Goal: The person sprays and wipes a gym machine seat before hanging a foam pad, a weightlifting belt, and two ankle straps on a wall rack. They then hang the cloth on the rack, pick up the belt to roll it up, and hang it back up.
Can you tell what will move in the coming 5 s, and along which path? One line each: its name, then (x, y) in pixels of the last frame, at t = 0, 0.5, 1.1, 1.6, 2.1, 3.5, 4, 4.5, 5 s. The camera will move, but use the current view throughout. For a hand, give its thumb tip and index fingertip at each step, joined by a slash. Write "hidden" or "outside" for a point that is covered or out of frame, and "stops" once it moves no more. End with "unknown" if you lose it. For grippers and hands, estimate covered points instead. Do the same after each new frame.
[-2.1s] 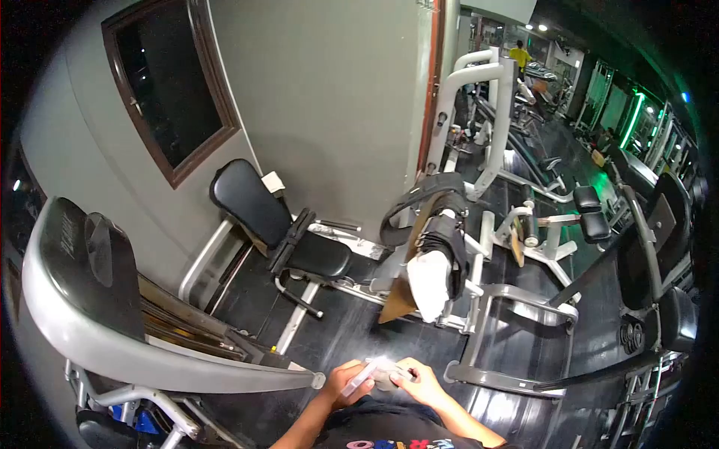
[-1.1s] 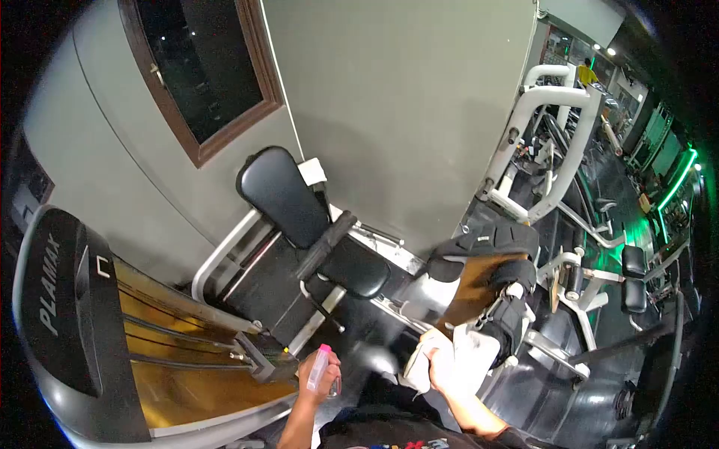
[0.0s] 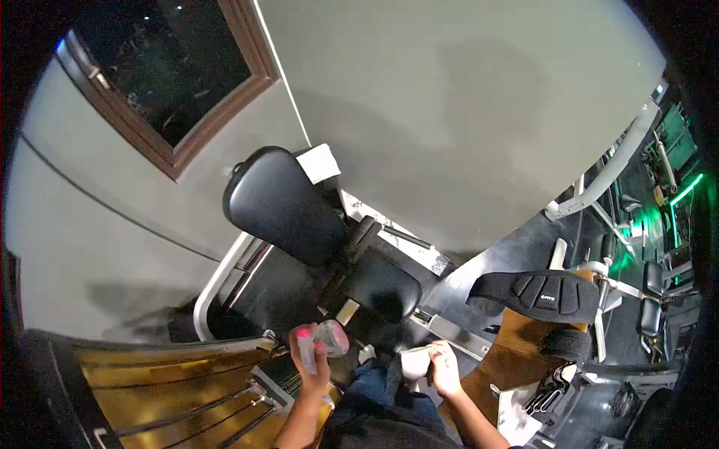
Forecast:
spray bottle with pink nozzle: (321, 341) (364, 289) (375, 277) (370, 278) (382, 271) stops
gray-beige cloth: (415, 366) (405, 320) (395, 292) stops
black foam barbell pad: (347, 264) (347, 264) (347, 264) (347, 264) (347, 264) (341, 259) (350, 292) (497, 348) (534, 392)
left hand: (327, 348)/(318, 332) (373, 290)/(369, 283) (385, 279)/(379, 269) (375, 287)/(368, 268) (383, 276)/(382, 265) (330, 299)/(314, 281) (358, 375)/(345, 340) (449, 425)/(452, 383) outside/(493, 433)
right hand: (432, 350)/(430, 346) (417, 307)/(415, 307) (408, 293)/(414, 285) (394, 310)/(399, 300) (392, 315)/(396, 308) (374, 331)/(374, 327) (354, 359)/(366, 318) (482, 416)/(498, 370) outside/(543, 448)

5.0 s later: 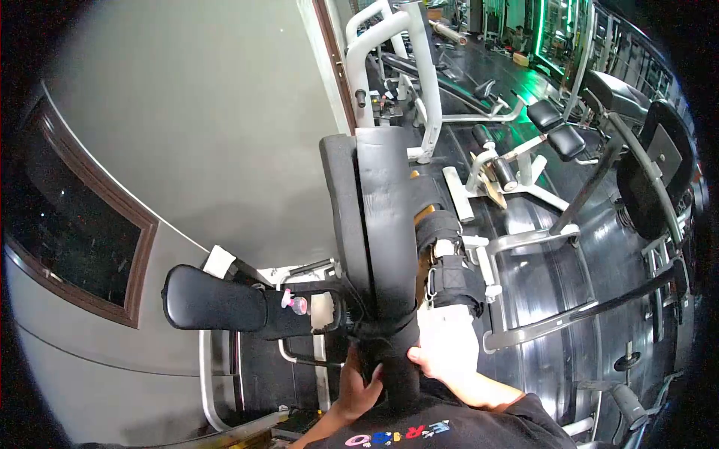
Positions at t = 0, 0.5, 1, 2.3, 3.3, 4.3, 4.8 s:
black foam barbell pad: (382, 286) (451, 293) (571, 281) (563, 133) (503, 127) (405, 80) (396, 49)
left hand: (379, 366)/(365, 338) (417, 382)/(404, 350) (543, 378)/(514, 332) (570, 208)/(538, 167) (530, 213)/(493, 186) (461, 124)/(416, 132) (437, 91)/(405, 85)
right hand: (400, 359)/(418, 320) (419, 396)/(448, 341) (542, 375)/(557, 319) (561, 195)/(562, 159) (528, 190)/(500, 165) (460, 115)/(418, 114) (439, 84)/(403, 79)

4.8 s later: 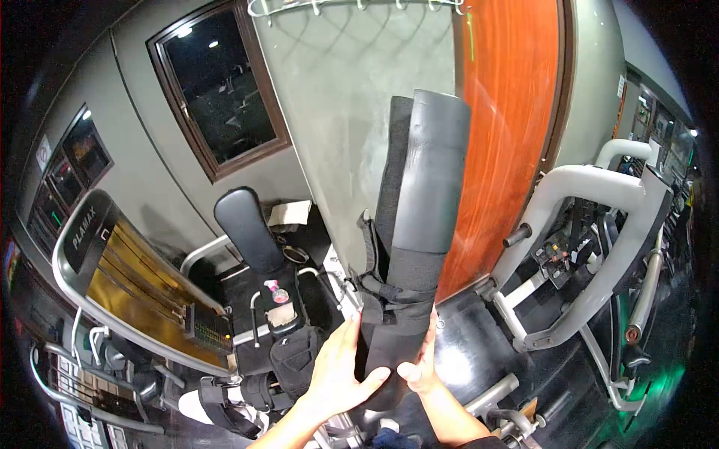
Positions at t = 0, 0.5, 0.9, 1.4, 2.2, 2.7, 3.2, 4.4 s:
black foam barbell pad: (412, 258) (497, 141) (519, 10) (485, 7) (485, 23) (485, 17) stops
left hand: (388, 371)/(352, 313) (457, 260)/(413, 195) (380, 151)/(375, 98) (379, 157)/(378, 103) unknown
right hand: (396, 371)/(426, 299) (464, 240)/(511, 185) (485, 61)/(545, 43) (467, 47)/(508, 20) (460, 80)/(505, 54) (446, 108)/(471, 81) (365, 146)/(371, 116) (386, 197)/(389, 164)

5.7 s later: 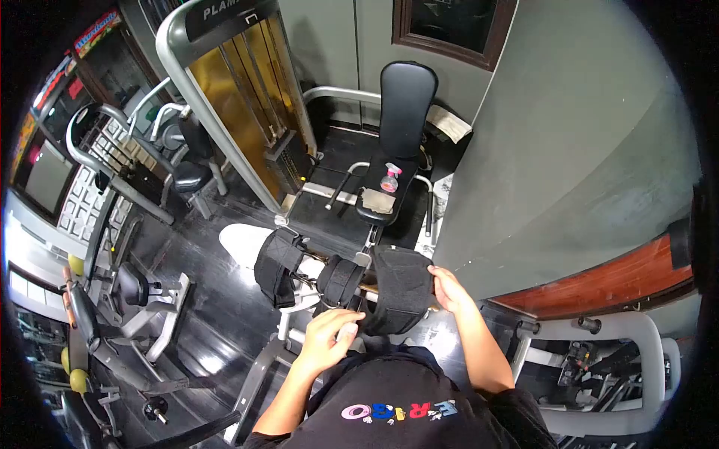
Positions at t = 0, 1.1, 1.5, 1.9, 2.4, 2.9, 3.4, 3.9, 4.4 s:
black weightlifting belt: (401, 287) (536, 365) (575, 350) (589, 344) (593, 341) (561, 360) (586, 348) (614, 345) (649, 352)
left hand: (356, 326)/(360, 316) (477, 378)/(497, 370) (478, 379)/(480, 374) (497, 355)/(498, 352) (528, 296)/(524, 326) (539, 361)/(529, 353) (576, 328)/(576, 307) (617, 323)/(624, 283) (644, 301)/(650, 282)
right hand: (429, 266)/(420, 266) (580, 377)/(565, 356) (616, 341)/(606, 323) (630, 337)/(627, 325) (606, 358)/(611, 336) (570, 383)/(556, 365) (559, 370)/(569, 347) (579, 364)/(590, 343) (643, 345)/(643, 324)

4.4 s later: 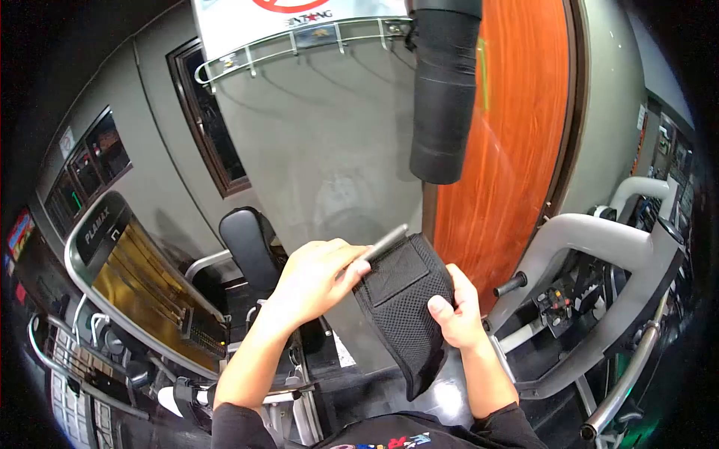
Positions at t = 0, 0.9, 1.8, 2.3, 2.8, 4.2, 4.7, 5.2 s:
black weightlifting belt: (407, 309) (247, 231) (252, 243) (242, 244) (229, 241) (260, 222) (251, 237) (320, 260)
left hand: (367, 271)/(365, 249) (183, 93)/(196, 103) (172, 130)/(179, 134) (179, 144)/(176, 127) (168, 137)/(159, 137) (271, 287)/(257, 268) (261, 296)/(254, 285) (275, 370)/(261, 358)
right hand: (426, 300)/(424, 278) (221, 165)/(247, 147) (225, 164)/(241, 145) (246, 174)/(254, 191) (217, 163)/(220, 143) (299, 275)/(308, 231) (295, 283)/(300, 252) (317, 325)/(319, 323)

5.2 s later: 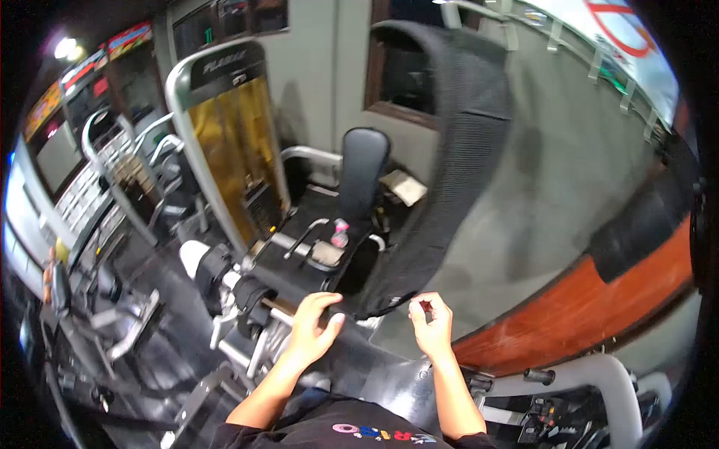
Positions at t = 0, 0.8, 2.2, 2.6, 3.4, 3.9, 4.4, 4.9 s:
black ankle strap with metal ring: (252, 297) (252, 297) (244, 295) (234, 291) (230, 288) (318, 302) (574, 301) (628, 182)
left hand: (341, 318)/(337, 298) (237, 313)/(239, 309) (207, 281)/(201, 261) (205, 294)/(195, 279) (193, 305)/(189, 295) (293, 288)/(312, 251) (621, 276)/(618, 251) (650, 146)/(634, 135)
right hand: (411, 304)/(414, 303) (251, 302)/(248, 288) (235, 272)/(237, 271) (230, 274)/(231, 271) (215, 274)/(227, 255) (333, 292)/(340, 284) (621, 279)/(618, 281) (664, 173)/(661, 183)

